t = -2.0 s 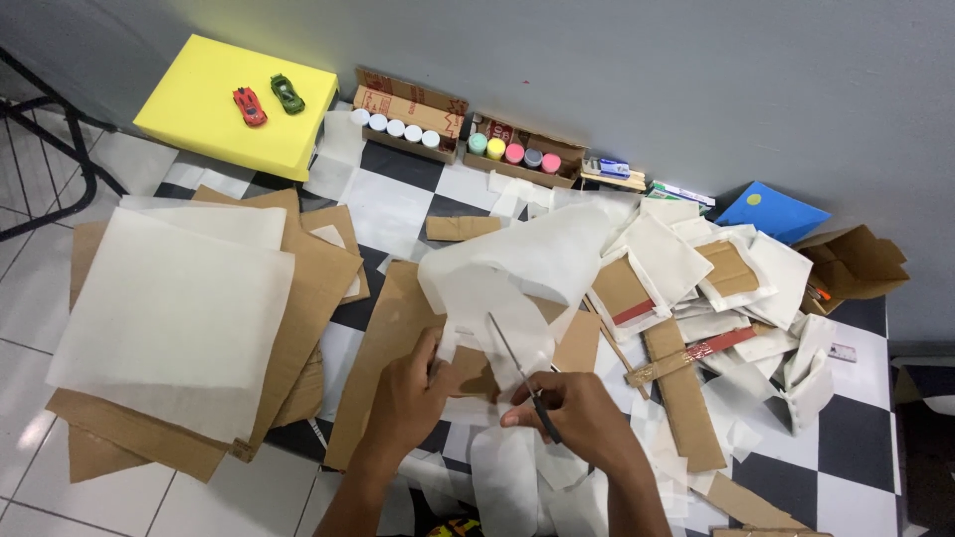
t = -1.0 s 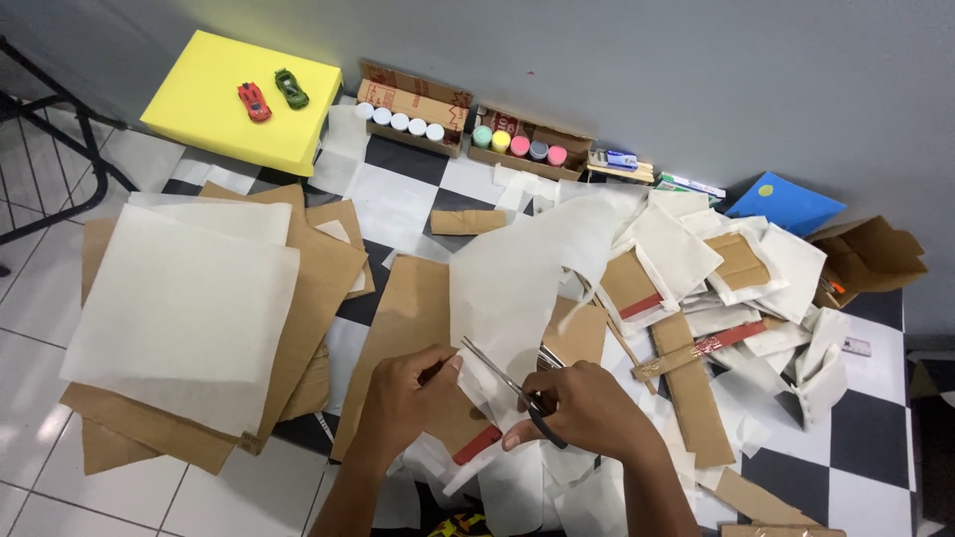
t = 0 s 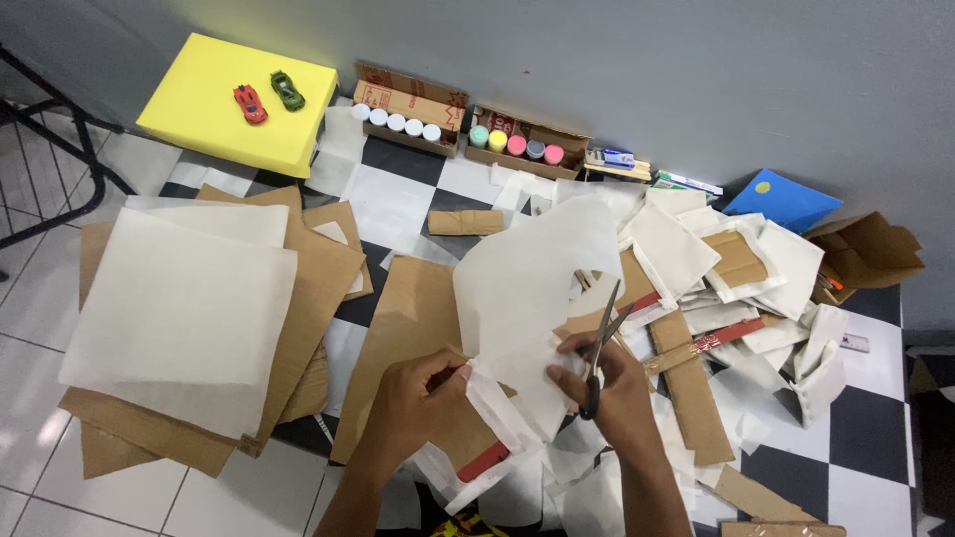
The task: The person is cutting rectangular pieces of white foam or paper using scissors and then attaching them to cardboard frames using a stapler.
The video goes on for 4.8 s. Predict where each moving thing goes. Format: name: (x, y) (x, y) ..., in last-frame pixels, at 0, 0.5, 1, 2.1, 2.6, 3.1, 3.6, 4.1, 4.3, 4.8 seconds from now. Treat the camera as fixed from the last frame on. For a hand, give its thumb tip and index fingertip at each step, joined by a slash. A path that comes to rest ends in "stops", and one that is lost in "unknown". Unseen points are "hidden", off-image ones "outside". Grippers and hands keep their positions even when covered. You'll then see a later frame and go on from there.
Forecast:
black-handled scissors: (598, 351) (607, 330) (609, 345) (513, 411) (505, 406) (543, 417) (543, 416) (549, 413) stops
white-wrapped cardboard square with red stripe: (464, 433) (478, 451) (478, 452) (502, 397) (513, 388) (480, 409) (485, 428) (487, 415) (487, 414) (493, 422)
large white sheet with cut edge: (530, 291) (539, 284) (545, 280) (531, 270) (533, 269) (522, 270) (529, 280) stops
left hand: (466, 376)/(471, 379) (481, 382)/(485, 383) (482, 386)/(484, 390) (483, 359)/(486, 352) (491, 367)/(492, 360) (458, 356)/(462, 359) (470, 369)/(467, 363) (475, 377)/(477, 371) (476, 376)/(479, 373) (479, 376)/(485, 376)
right hand: (548, 372)/(561, 355) (563, 353)/(576, 329) (566, 350)/(589, 314) (479, 462)/(519, 450) (471, 445)/(483, 436) (532, 484)/(558, 445) (535, 488)/(572, 448) (543, 479)/(555, 444) (558, 476)/(562, 449) (567, 466)/(558, 448)

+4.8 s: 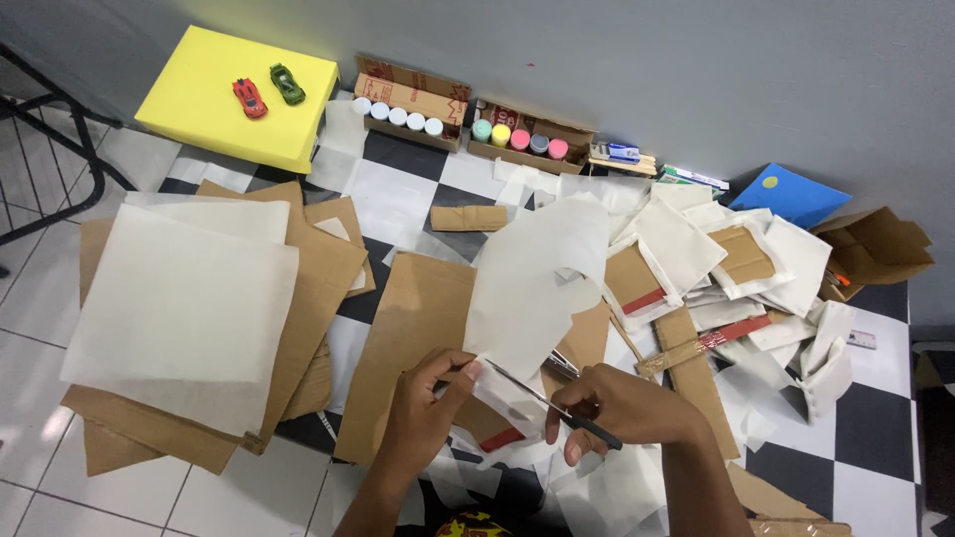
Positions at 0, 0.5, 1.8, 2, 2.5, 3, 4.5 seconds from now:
black-handled scissors: (554, 407) (556, 407) (549, 400) (549, 400) (543, 378) (585, 292) (670, 324)
white-wrapped cardboard square with red stripe: (489, 418) (493, 413) (493, 418) (491, 418) (488, 417) (489, 354) (489, 346)
large white sheet with cut edge: (530, 280) (529, 277) (527, 270) (527, 270) (527, 269) (571, 220) (596, 246)
left hand: (476, 371)/(482, 371) (474, 374)/(485, 384) (485, 372)/(488, 377) (483, 371)/(486, 375) (473, 369)/(477, 374) (437, 337)/(432, 323) (441, 347)/(432, 314)
right hand: (563, 461)/(555, 443) (567, 460)/(559, 444) (544, 461)/(548, 426) (543, 456)/(547, 425) (535, 429)/(543, 409) (560, 328)/(596, 309) (690, 317)/(679, 277)

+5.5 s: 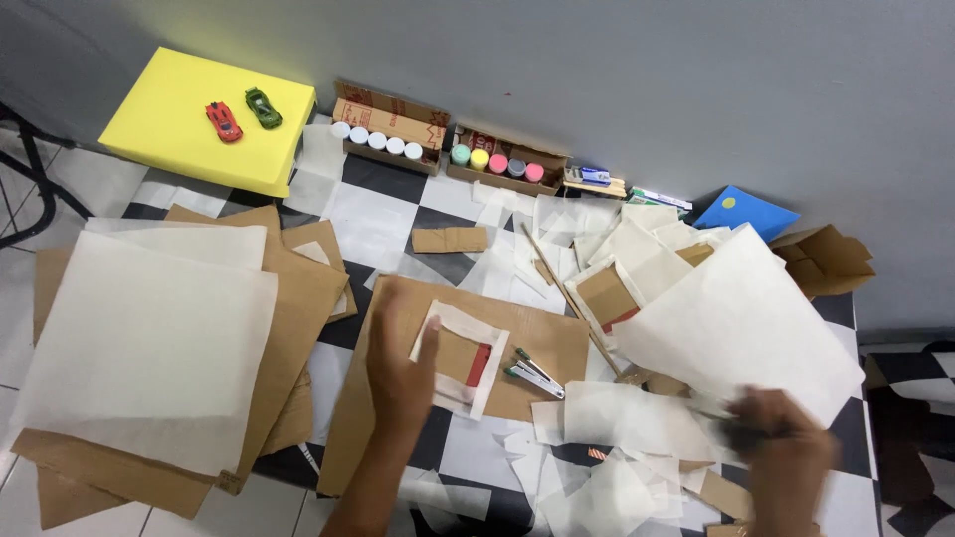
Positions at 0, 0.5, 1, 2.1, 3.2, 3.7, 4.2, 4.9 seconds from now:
black-handled scissors: (731, 425) (514, 413) (524, 408) (586, 384) (558, 408) (556, 408) (552, 413) (549, 404)
white-wrapped cardboard square with red stripe: (460, 358) (456, 354) (459, 350) (482, 370) (483, 398) (481, 398) (480, 406) (486, 414)
left hand: (434, 326)/(402, 287) (507, 405)/(519, 397) (445, 364)/(421, 329) (448, 363)/(455, 332) (457, 381)/(471, 346) (454, 380)/(466, 345) (455, 390)/(469, 353) (464, 393)/(474, 361)
right hand: (751, 396)/(739, 404) (484, 454)/(520, 436) (499, 440)/(507, 411) (558, 422)/(569, 373) (540, 461)/(546, 416) (532, 446)/(539, 413) (533, 469)/(535, 412) (532, 458)/(534, 408)

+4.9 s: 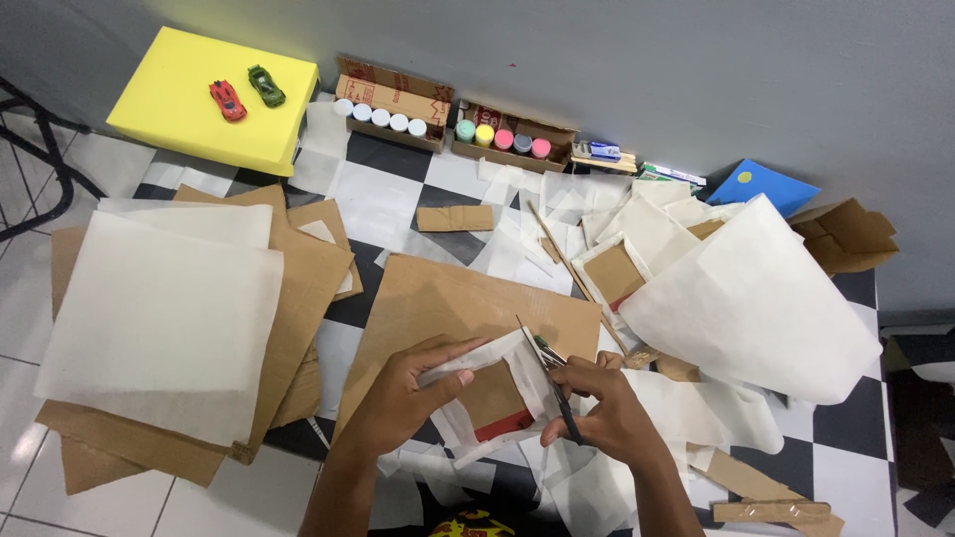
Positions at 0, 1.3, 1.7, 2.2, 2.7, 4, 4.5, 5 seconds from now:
black-handled scissors: (555, 388) (585, 325) (571, 307) stops
white-wrapped cardboard square with red stripe: (491, 397) (470, 323) (471, 333) (482, 363) (484, 379) (491, 393) (486, 333) (479, 317)
left hand: (469, 376)/(480, 344) (444, 336)/(434, 311) (445, 328)/(437, 313) (456, 343)/(457, 330) (453, 358)/(468, 346) (470, 373)/(472, 353) (457, 326)/(457, 329) (448, 321)/(453, 317)
right hand: (538, 441)/(541, 392) (586, 351)/(598, 335) (571, 355)/(573, 337) (517, 330)/(510, 328) (520, 343)/(511, 335) (510, 362)/(500, 355) (543, 315)/(544, 298) (526, 343)/(531, 322)

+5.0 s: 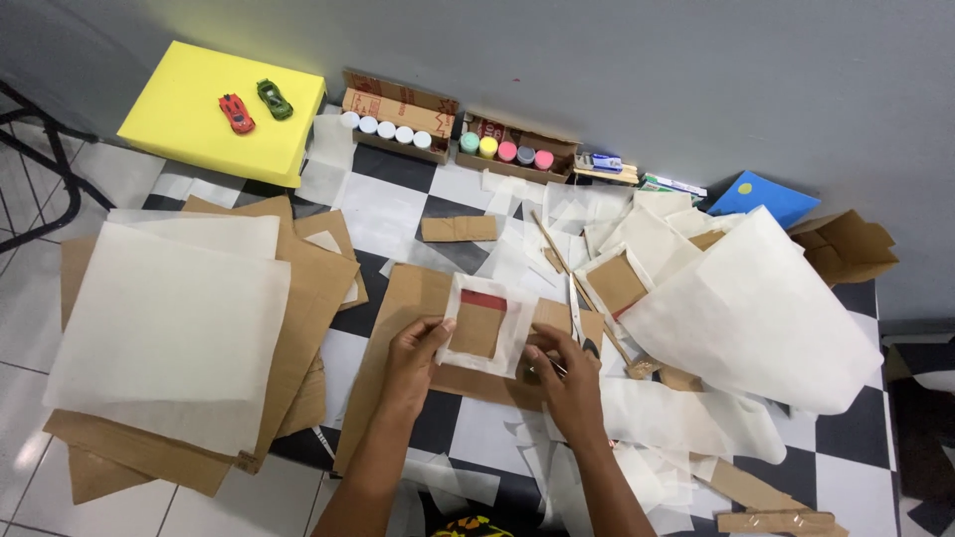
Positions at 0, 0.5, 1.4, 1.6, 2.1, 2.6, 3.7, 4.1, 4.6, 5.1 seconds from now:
small green and metal stapler: (549, 367) hidden hidden hidden hidden hidden (516, 353) (501, 359) stops
left hand: (449, 328)/(454, 325) (463, 338)/(461, 342) (469, 339)/(464, 348) (464, 342)/(461, 348) (491, 366)/(497, 369) (491, 369)/(490, 362) (483, 352)/(482, 350) (485, 358)/(481, 357) (488, 358)/(480, 362) (481, 356)/(479, 352)
right hand: (527, 351)/(531, 330) (523, 342)/(531, 328) (518, 345)/(528, 327) (516, 349)/(520, 338) (502, 370)/(507, 371) (518, 354)/(516, 366) (505, 372)/(515, 347) (494, 371)/(499, 364) (492, 375)/(507, 374) (492, 369)/(507, 378)

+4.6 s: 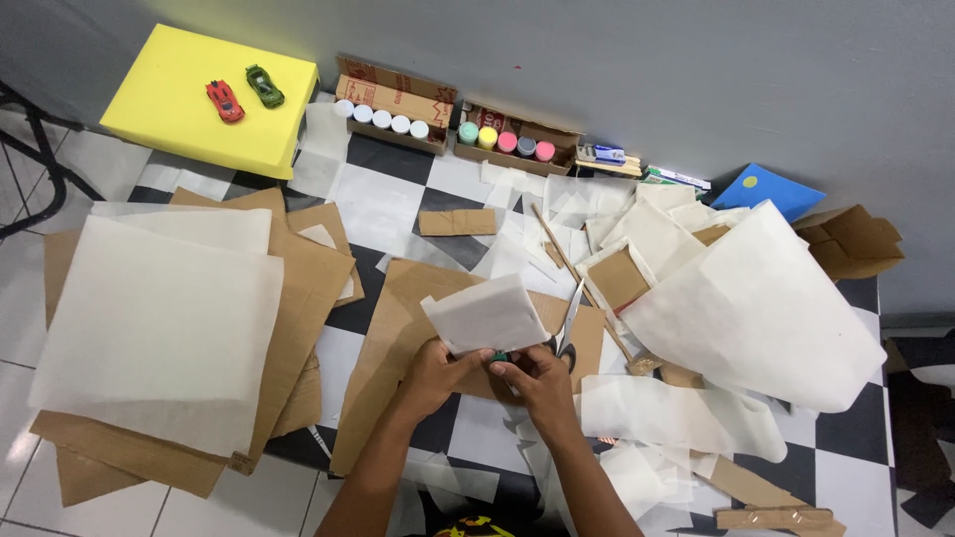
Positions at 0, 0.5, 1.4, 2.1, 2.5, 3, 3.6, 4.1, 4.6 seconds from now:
white-wrapped cardboard square with red stripe: (485, 316) (488, 321) (453, 288) (461, 291) (458, 313) (453, 303) (448, 300) stops
small green and metal stapler: (500, 357) (500, 358) (529, 361) (549, 349) (521, 394) (519, 370) (526, 375) (519, 377) (506, 395)
left hand: (488, 354)/(479, 358) (481, 352)/(479, 347) (464, 334)/(462, 317) (471, 336)/(454, 303) (466, 354)/(463, 324) (471, 334)/(478, 337) (471, 332)/(472, 335) (475, 331)/(474, 326) (478, 336)/(472, 328)
right hand: (492, 371)/(507, 371) (492, 365)/(507, 374) (492, 357)/(496, 346) (512, 331)/(522, 330) (500, 360)/(504, 362) (498, 353)/(496, 347) (491, 363)/(490, 348) (489, 357)/(494, 340) (496, 357)/(482, 349)

